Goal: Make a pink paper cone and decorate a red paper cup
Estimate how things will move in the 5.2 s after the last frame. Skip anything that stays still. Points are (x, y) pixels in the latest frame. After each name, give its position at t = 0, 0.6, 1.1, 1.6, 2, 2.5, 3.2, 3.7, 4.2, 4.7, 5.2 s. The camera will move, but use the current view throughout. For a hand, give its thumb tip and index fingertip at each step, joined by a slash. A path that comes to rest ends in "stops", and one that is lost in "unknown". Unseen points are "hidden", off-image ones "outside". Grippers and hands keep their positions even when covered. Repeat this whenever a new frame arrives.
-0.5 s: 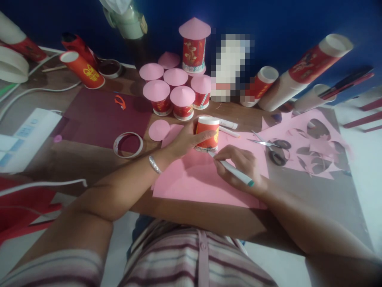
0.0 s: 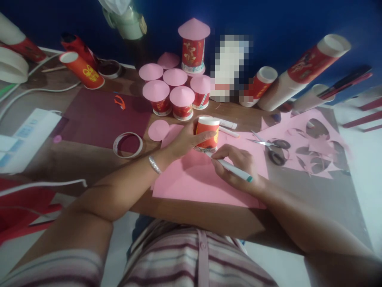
red paper cup with gold emblem: (207, 134) (207, 134) (206, 133) (206, 133) (206, 133) (205, 133) (205, 133) (205, 133) (206, 133) (204, 131) (202, 127)
white marker with teal end: (232, 168) (235, 172) (235, 171) (239, 167) (241, 168) (240, 168) (240, 168) (238, 168) (239, 168) (244, 166) (242, 153)
left hand: (217, 133)/(213, 122) (214, 133)/(212, 121) (215, 132)/(212, 122) (217, 131)/(212, 126) (215, 130)/(212, 125) (215, 130)/(212, 124) (214, 130)/(212, 123) (215, 129)/(212, 124) (214, 130)/(212, 125) (212, 124)/(211, 123) (203, 119)/(206, 114)
right hand: (214, 159)/(215, 161) (218, 161)/(218, 165) (218, 159)/(217, 163) (219, 157)/(220, 161) (222, 156)/(221, 160) (221, 157)/(221, 160) (222, 157)/(222, 160) (220, 158)/(220, 161) (221, 157)/(220, 160) (224, 155)/(224, 155) (229, 148)/(224, 143)

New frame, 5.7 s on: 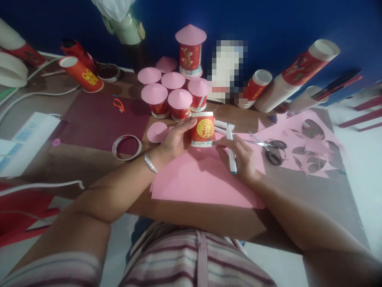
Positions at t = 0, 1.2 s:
left hand: (200, 118)/(209, 118) (210, 135)/(217, 127)

